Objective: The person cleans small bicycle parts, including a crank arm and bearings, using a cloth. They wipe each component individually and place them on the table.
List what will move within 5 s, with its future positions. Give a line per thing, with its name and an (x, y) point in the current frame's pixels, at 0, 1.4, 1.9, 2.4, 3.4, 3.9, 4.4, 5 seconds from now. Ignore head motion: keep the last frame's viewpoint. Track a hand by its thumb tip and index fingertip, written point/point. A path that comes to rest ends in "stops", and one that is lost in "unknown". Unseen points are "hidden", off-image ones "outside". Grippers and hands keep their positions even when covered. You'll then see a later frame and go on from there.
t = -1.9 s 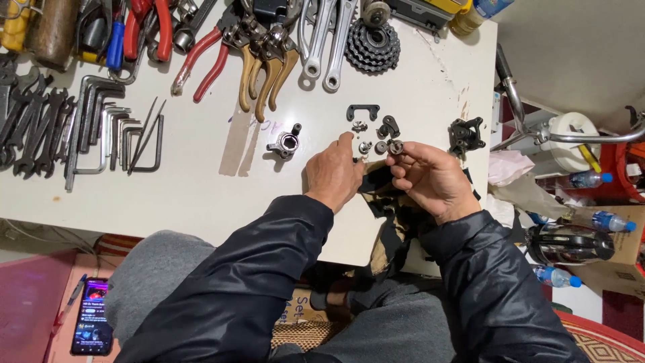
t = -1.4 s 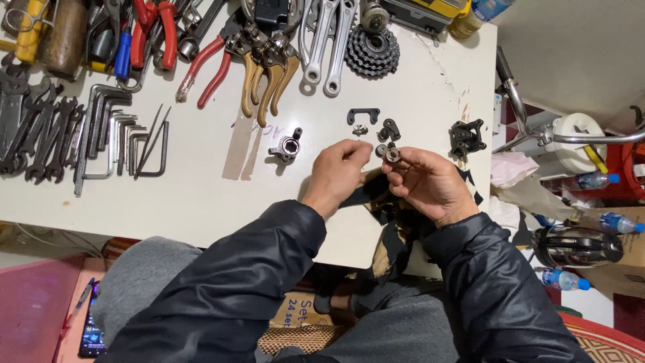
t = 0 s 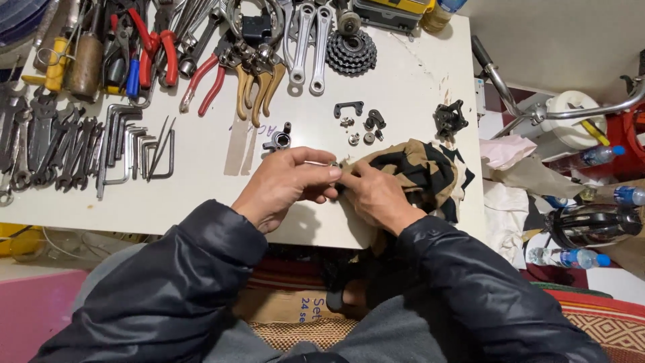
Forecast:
small round metal bearing ring: (335, 166) (342, 186) (344, 187) (343, 182) (336, 179) (333, 177) (344, 179) (358, 181)
left hand: (341, 171)/(333, 161) (338, 178)/(347, 180) (338, 183)/(347, 184) (338, 176)/(348, 179) (333, 172)/(346, 168) (326, 170)/(337, 165) (340, 167)/(345, 168) (356, 171)/(362, 173)
right hand: (345, 187)/(342, 183) (364, 180)/(360, 171) (354, 190)/(352, 188) (363, 177)/(360, 174) (347, 176)/(347, 166) (352, 171)/(349, 158) (346, 169)/(342, 164) (367, 175)/(365, 169)

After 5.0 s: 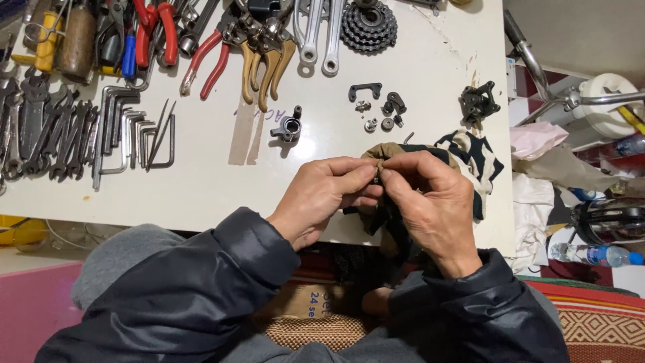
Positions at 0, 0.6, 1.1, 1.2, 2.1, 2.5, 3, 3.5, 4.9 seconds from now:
left hand: (375, 164)/(380, 165) (370, 163)/(380, 169) (366, 168)/(372, 176) (365, 171)/(371, 181) (365, 166)/(369, 167) (369, 168)/(370, 167) (363, 162)/(378, 162) (361, 164)/(375, 160) (371, 177)/(372, 163)
right hand: (388, 169)/(385, 162) (390, 170)/(390, 154) (375, 175)/(376, 167) (373, 181)/(373, 172) (374, 175)/(380, 166) (373, 178)/(380, 172) (392, 165)/(399, 158) (380, 180)/(385, 168) (379, 175)/(383, 165)

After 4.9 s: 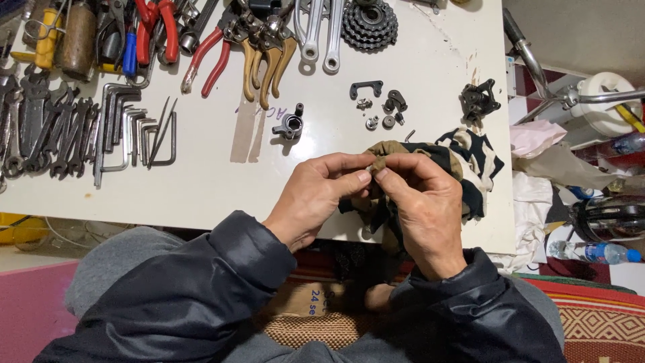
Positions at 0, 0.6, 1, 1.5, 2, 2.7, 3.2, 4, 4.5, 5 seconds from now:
small round metal bearing ring: (370, 171) (374, 176) (373, 175) (371, 169) (372, 179) (363, 177) (364, 182) (367, 185) (364, 190) (370, 185)
left hand: (370, 172)/(371, 159) (375, 179)/(376, 165) (376, 176)/(377, 162) (360, 165)/(369, 156) (364, 167)/(376, 166) (356, 161)/(368, 170) (359, 165)/(371, 173) (362, 170)/(374, 176) (360, 172)/(372, 181) (365, 175)/(375, 180)
right hand: (378, 170)/(383, 161) (380, 177)/(387, 168) (380, 179)/(388, 168) (385, 169)/(394, 161) (379, 176)/(383, 169) (372, 178)/(371, 170) (376, 176)/(372, 174) (374, 181)/(374, 177) (372, 180)/(372, 182) (380, 175)/(378, 171)

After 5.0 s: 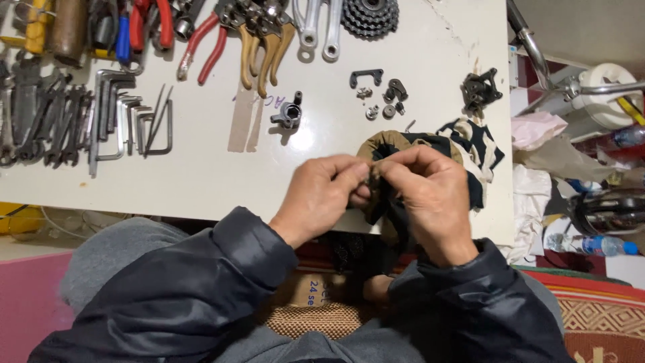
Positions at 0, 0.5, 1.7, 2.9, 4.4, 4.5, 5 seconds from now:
left hand: (365, 165)/(376, 170) (362, 146)/(375, 158) (370, 172)/(369, 157) (369, 169)/(371, 157) (371, 163)/(371, 163) (369, 160)/(372, 160) (366, 160)/(369, 165)

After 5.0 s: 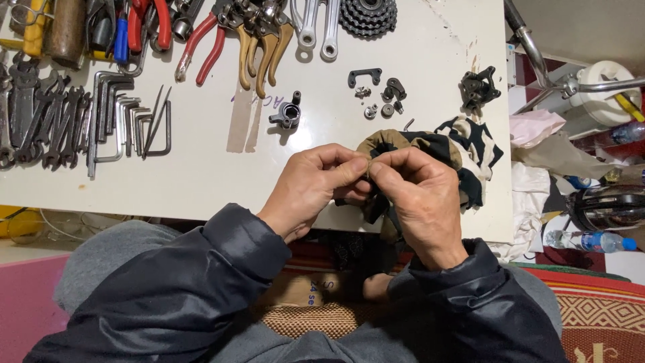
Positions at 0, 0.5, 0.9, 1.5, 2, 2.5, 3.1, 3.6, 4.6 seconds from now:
left hand: (365, 158)/(368, 163) (369, 164)/(371, 169) (373, 164)/(375, 156) (356, 159)/(362, 146) (362, 166)/(368, 157) (358, 155)/(372, 152) (364, 159)/(375, 160) (360, 163)/(368, 166) (357, 146)/(368, 159)
right hand: (375, 164)/(372, 165) (370, 176)/(368, 176) (380, 159)/(378, 157) (392, 152)/(393, 146) (373, 164)/(374, 159) (380, 160)/(381, 150) (385, 156)/(389, 149) (377, 165)/(379, 155) (381, 161)/(385, 152)

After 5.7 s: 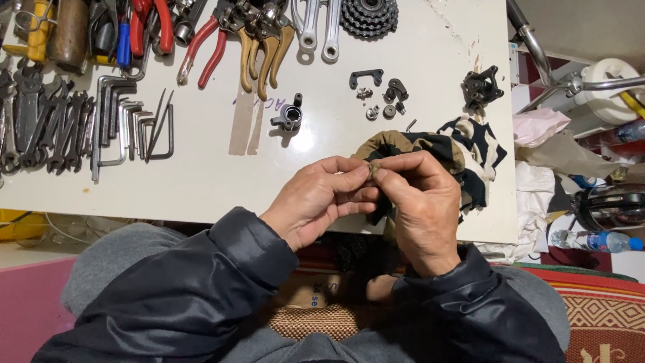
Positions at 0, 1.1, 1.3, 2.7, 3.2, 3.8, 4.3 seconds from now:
left hand: (366, 166)/(367, 169) (366, 163)/(370, 160) (364, 166)/(366, 163) (371, 179)/(372, 175) (368, 169)/(369, 165) stops
right hand: (381, 170)/(384, 164) (383, 172)/(387, 165) (378, 176)/(382, 168) (384, 178)/(384, 170) (379, 178)/(384, 171) stops

